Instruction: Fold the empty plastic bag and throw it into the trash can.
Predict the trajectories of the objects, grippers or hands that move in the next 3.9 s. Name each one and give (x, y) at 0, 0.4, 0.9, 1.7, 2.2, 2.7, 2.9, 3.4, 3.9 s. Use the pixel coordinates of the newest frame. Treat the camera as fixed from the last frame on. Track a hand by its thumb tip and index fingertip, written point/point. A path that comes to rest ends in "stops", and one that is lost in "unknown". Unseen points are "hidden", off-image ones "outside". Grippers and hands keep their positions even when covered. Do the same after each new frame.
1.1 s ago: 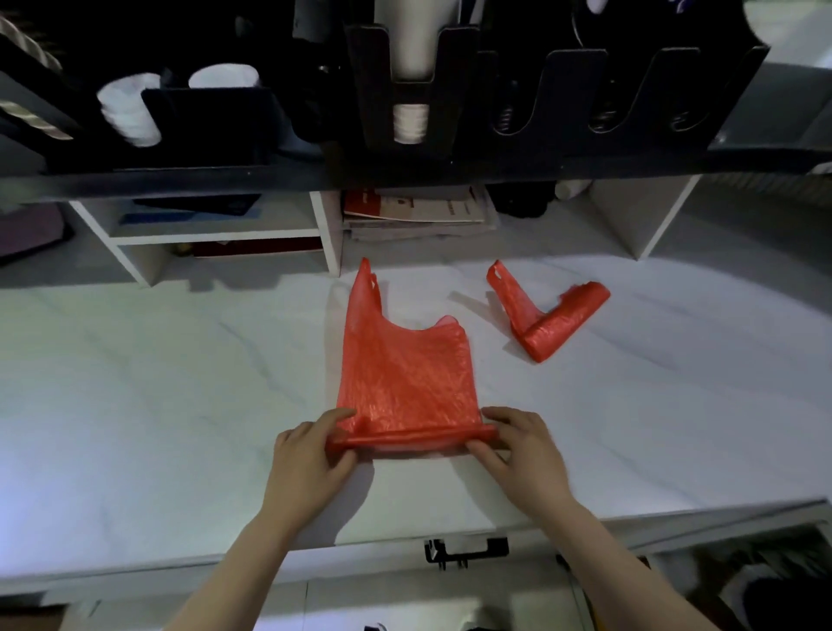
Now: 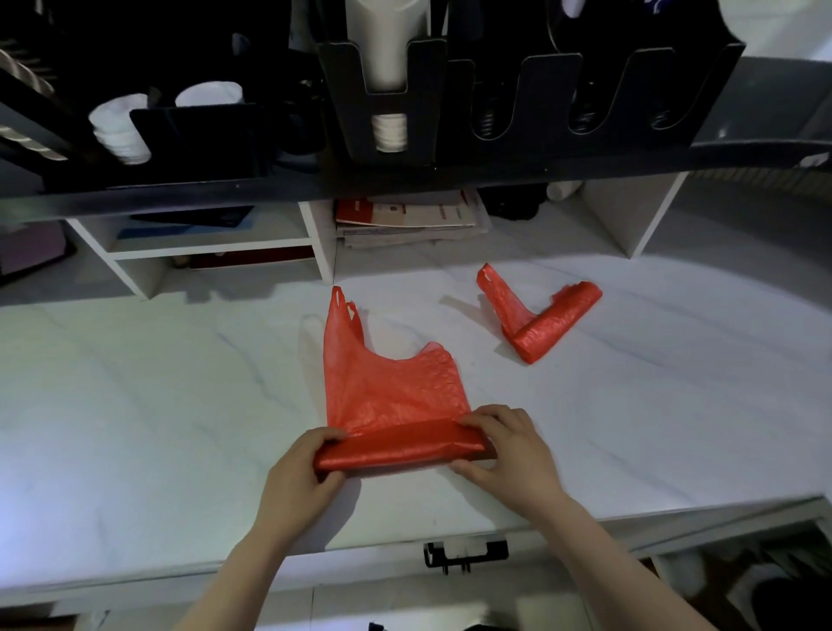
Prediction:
red plastic bag: (400, 410) (400, 421) (403, 422) (406, 437) (409, 445) (409, 441) (416, 439) (420, 424) (421, 411)
rolled red plastic bag: (541, 327) (541, 327) (541, 327) (541, 327) (541, 327) (541, 327) (541, 327) (541, 327) (557, 349)
left hand: (335, 471)/(350, 436) (346, 443)/(343, 438) (353, 443)/(337, 395) (349, 447)/(343, 474) (379, 483)/(351, 440) (352, 453)/(344, 412) (367, 460)/(385, 428) (398, 452)/(382, 402) (394, 447)/(381, 401)
right hand: (450, 460)/(456, 421) (466, 435)/(486, 449) (469, 441)/(466, 411) (472, 429)/(488, 441) (449, 474)/(458, 413) (465, 440)/(477, 405) (467, 438)/(468, 416) (500, 370)/(510, 332) (571, 384)/(566, 362)

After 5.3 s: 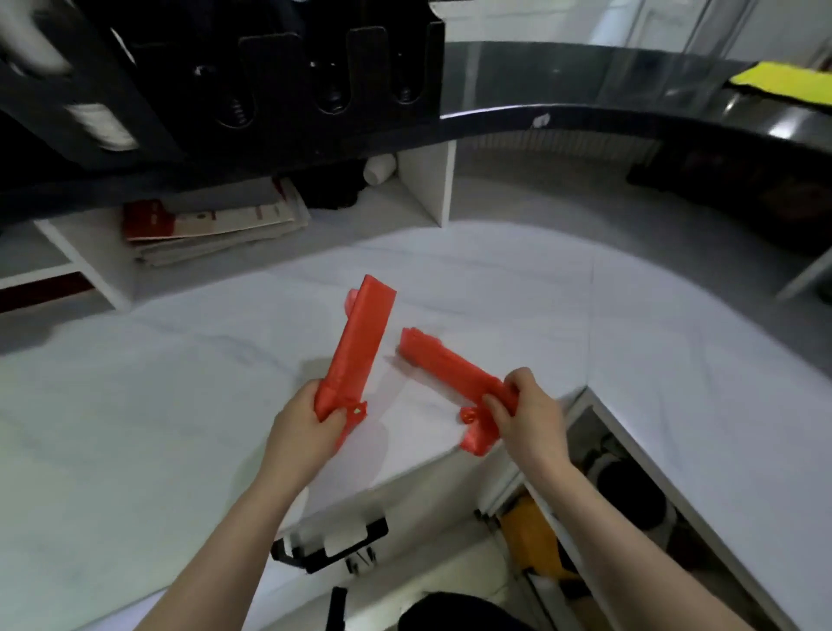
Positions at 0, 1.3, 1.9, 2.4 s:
red plastic bag: (356, 354) outside outside outside
rolled red plastic bag: (468, 381) outside outside outside
left hand: (353, 407)/(350, 395) outside outside outside

